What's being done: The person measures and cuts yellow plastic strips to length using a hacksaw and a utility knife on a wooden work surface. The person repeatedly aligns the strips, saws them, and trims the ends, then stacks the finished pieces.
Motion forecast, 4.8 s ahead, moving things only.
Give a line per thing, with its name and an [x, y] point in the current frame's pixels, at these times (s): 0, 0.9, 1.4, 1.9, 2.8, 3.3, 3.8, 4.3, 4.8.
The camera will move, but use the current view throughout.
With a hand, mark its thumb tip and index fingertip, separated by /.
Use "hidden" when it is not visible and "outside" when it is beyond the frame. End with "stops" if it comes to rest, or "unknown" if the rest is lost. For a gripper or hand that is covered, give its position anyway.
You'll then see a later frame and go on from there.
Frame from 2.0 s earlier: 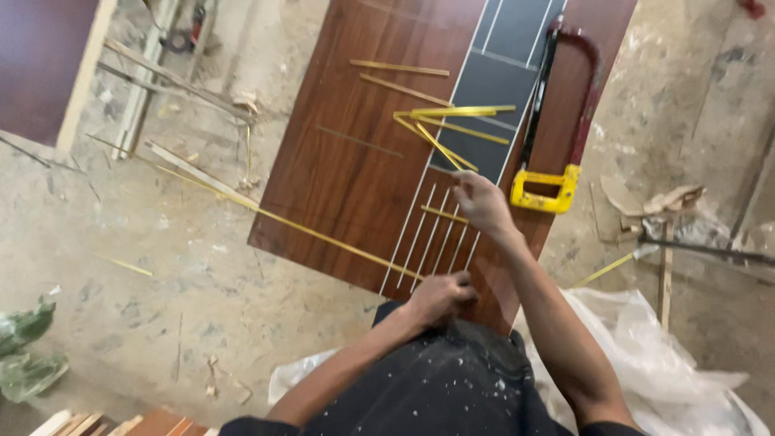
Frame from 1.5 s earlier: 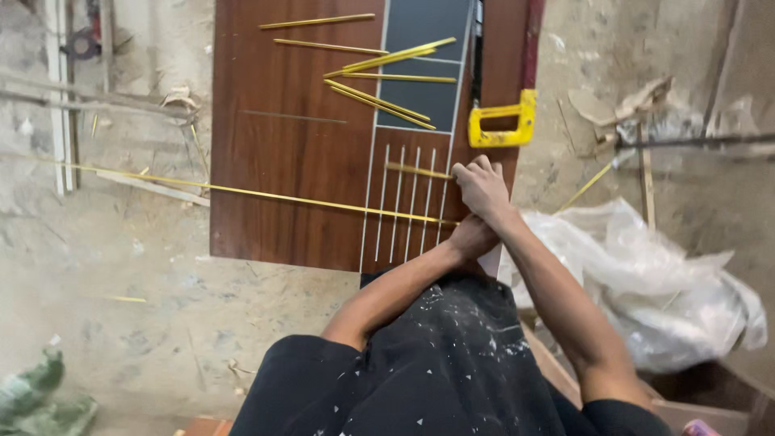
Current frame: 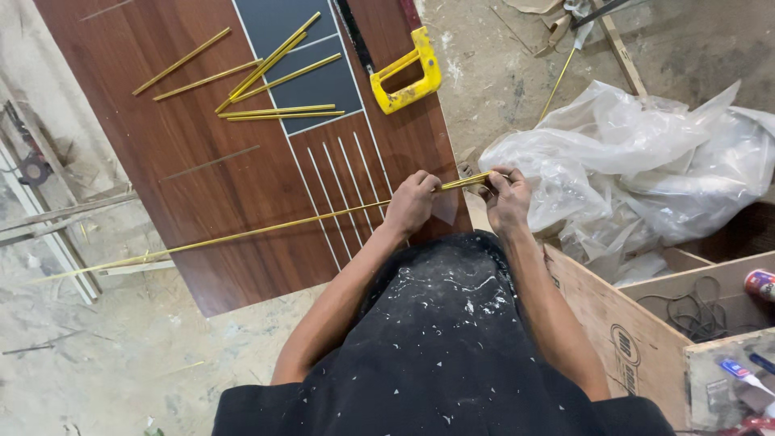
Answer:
long yellow plastic strip: [266, 230] [269, 230] [277, 229] [286, 226] [278, 201] [283, 190] [281, 210] [285, 204] [238, 197]
left hand: [437, 193]/[439, 186] [441, 197]/[447, 181] [443, 194]/[452, 179] [450, 191]/[458, 179] [474, 188]/[478, 185] [470, 191]/[472, 185] [473, 196]/[477, 189] [473, 205]/[475, 196] [478, 193]/[475, 174]
right hand: [491, 165]/[495, 161] [495, 173]/[501, 170] [498, 183]/[502, 176] [500, 178]/[505, 178] [534, 180]/[541, 179] [529, 187]/[533, 184] [531, 189]/[540, 187] [524, 189]/[526, 172] [510, 188]/[502, 183]

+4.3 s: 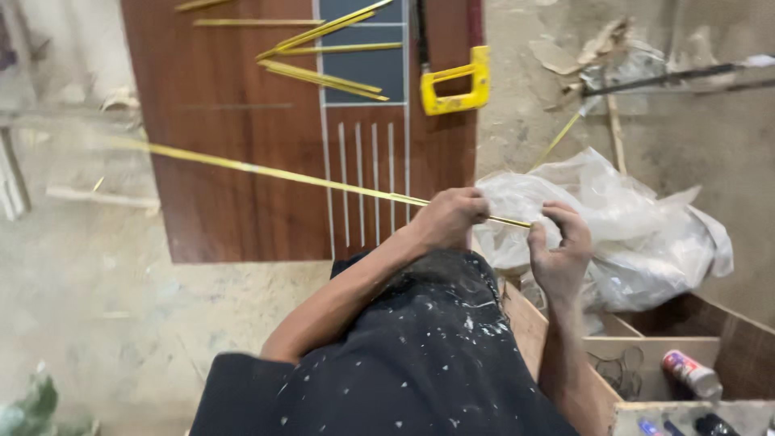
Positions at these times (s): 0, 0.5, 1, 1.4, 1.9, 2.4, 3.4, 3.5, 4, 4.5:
long yellow plastic strip: [297, 177] [246, 157] [257, 165] [254, 172] [255, 185] [296, 191] [380, 146] [383, 153] [344, 154] [336, 156]
hacksaw with yellow handle: [452, 48] [452, 48] [452, 48] [452, 48] [452, 48] outside [568, 125] [565, 132] [541, 143] [524, 169]
short yellow template strip: [460, 211] [449, 207] [468, 210] [466, 212] [363, 155] [342, 147] stops
left hand: [478, 227]/[483, 219] [486, 217]/[487, 199] [427, 203]/[423, 199] [427, 207]/[425, 206] [428, 233]/[428, 229] [417, 221]/[416, 217] [487, 160]/[484, 155] [488, 165]/[486, 156] [488, 170]/[488, 160] [491, 188]/[493, 184]
right hand: [530, 224]/[536, 209] [514, 221]/[506, 213] [533, 226]/[527, 216] [529, 225]/[524, 216] [411, 156]/[408, 146] [479, 49]/[483, 32] [494, 262]/[523, 234] [491, 265]/[520, 237] [485, 269]/[520, 241] [479, 292]/[506, 269]

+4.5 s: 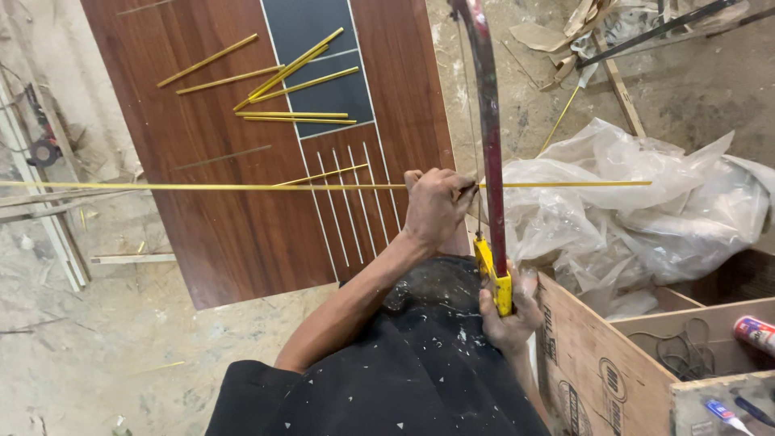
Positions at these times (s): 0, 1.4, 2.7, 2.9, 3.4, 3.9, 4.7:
long yellow plastic strip: [315, 187] [340, 215] [343, 214] [342, 215] [334, 221] [339, 220] [347, 219]
hacksaw with yellow handle: [487, 163] [486, 201] [483, 203] [485, 205] [470, 173] [474, 156] [479, 183]
left hand: [471, 186]/[473, 182] [449, 200]/[454, 192] [453, 200]/[455, 194] [454, 202]/[457, 195] [457, 207]/[460, 199] [459, 205]/[462, 199] [456, 201]/[461, 194]
right hand: [485, 292]/[507, 264] [509, 302]/[512, 294] [507, 310]/[510, 300] [508, 313]/[510, 302] [499, 267]/[498, 249] [505, 236]/[505, 235] [498, 280]/[498, 282]

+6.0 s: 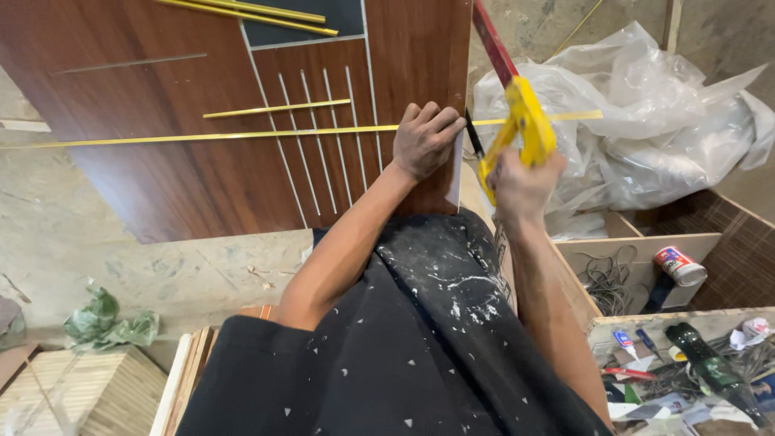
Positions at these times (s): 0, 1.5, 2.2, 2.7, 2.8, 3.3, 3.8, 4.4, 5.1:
long yellow plastic strip: [303, 132] [281, 127] [246, 129] [225, 167] [238, 183] [274, 232] [127, 287] [169, 251] [184, 243]
hacksaw with yellow handle: [503, 97] [490, 84] [596, 2] outside outside stops
short yellow strip: hidden hidden hidden hidden hidden [428, 143] outside outside outside
left hand: [455, 133]/[461, 123] [456, 128]/[462, 117] [460, 137]/[465, 123] [423, 180]/[440, 171] [414, 179]/[430, 168] [375, 150]/[377, 138] [348, 180]/[348, 176] [365, 178]/[363, 174] [369, 179]/[368, 173]
right hand: [502, 150]/[506, 143] [485, 117]/[487, 113] [589, 135]/[626, 105] outside outside [432, 150]/[419, 144] outside outside outside

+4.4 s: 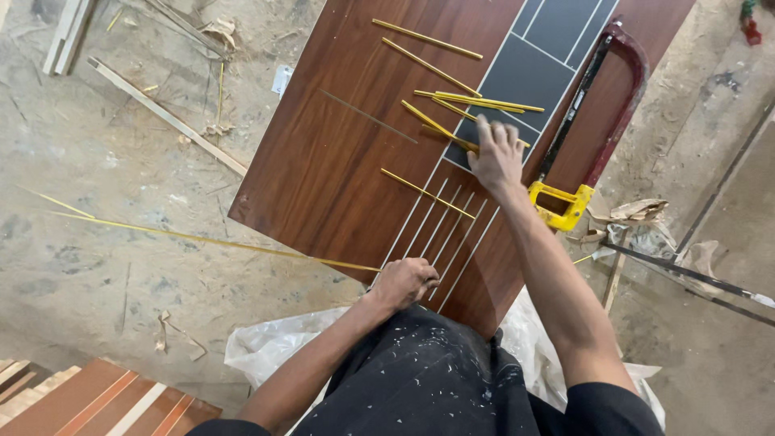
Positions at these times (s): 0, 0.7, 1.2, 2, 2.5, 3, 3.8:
long yellow plastic strip: [242, 246] [258, 248] [263, 239] [356, 164] [365, 169] [363, 171] [381, 194]
short yellow template strip: [427, 194] [427, 194] [427, 194] [543, 281] [522, 282] [512, 279] [507, 278]
short yellow strip: [481, 122] [460, 148] stops
short yellow strip: [469, 102] [468, 103] [452, 125] stops
left hand: [437, 284]/[435, 281] [444, 286]/[440, 282] [443, 284]/[438, 282] [507, 289]/[520, 281] [495, 270]/[507, 264] [494, 271]/[502, 266] [507, 284]/[533, 288]
right hand: [469, 148]/[477, 113] [471, 133]/[479, 96] [462, 155]/[457, 140] [534, 300]/[534, 285] [533, 276]/[536, 267] [524, 279]/[522, 269] [532, 297]/[540, 295]

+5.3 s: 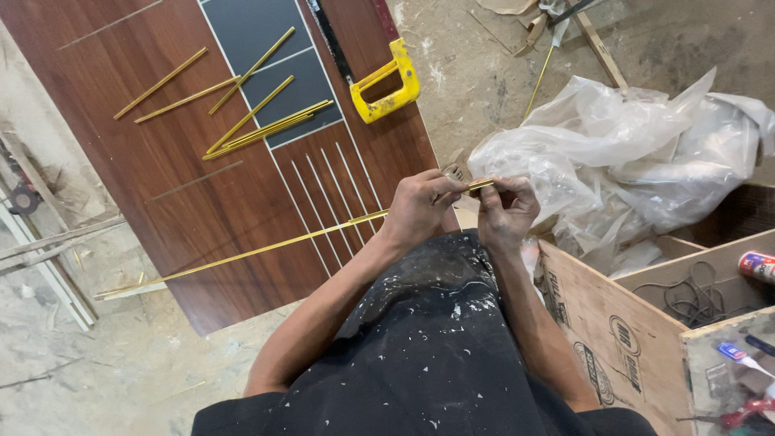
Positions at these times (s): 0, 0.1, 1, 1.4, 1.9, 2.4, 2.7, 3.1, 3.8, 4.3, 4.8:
long yellow plastic strip: [297, 239] [296, 239] [271, 232] [290, 225] [286, 227] [285, 237] [287, 266] [267, 285] [212, 256] [219, 224] [249, 216]
hacksaw with yellow handle: [367, 53] [367, 53] [367, 53] [367, 53] [367, 53] [367, 53] [367, 53] outside outside [405, 62] [420, 85]
short yellow template strip: [421, 202] [420, 203] [410, 210] [447, 196] [447, 197] [461, 189] [373, 169] [281, 175] stops
left hand: [461, 196]/[467, 184] [461, 196]/[467, 184] [461, 206]/[476, 194] [398, 209]/[394, 200] [395, 209]/[395, 208] [395, 214]/[397, 212] [397, 247]/[394, 242] [382, 246]/[379, 239] [347, 188]/[342, 186] [362, 146]/[356, 150] [389, 157]/[379, 145]
right hand: [488, 187]/[495, 188] [486, 187]/[493, 188] [495, 199]/[487, 191] [541, 182]/[538, 175] [543, 180]/[538, 174] [546, 172]/[542, 168] [431, 148]/[429, 149] [351, 92]/[358, 70] [501, 82]/[482, 40] [447, 246]/[453, 239] [455, 250]/[457, 244]

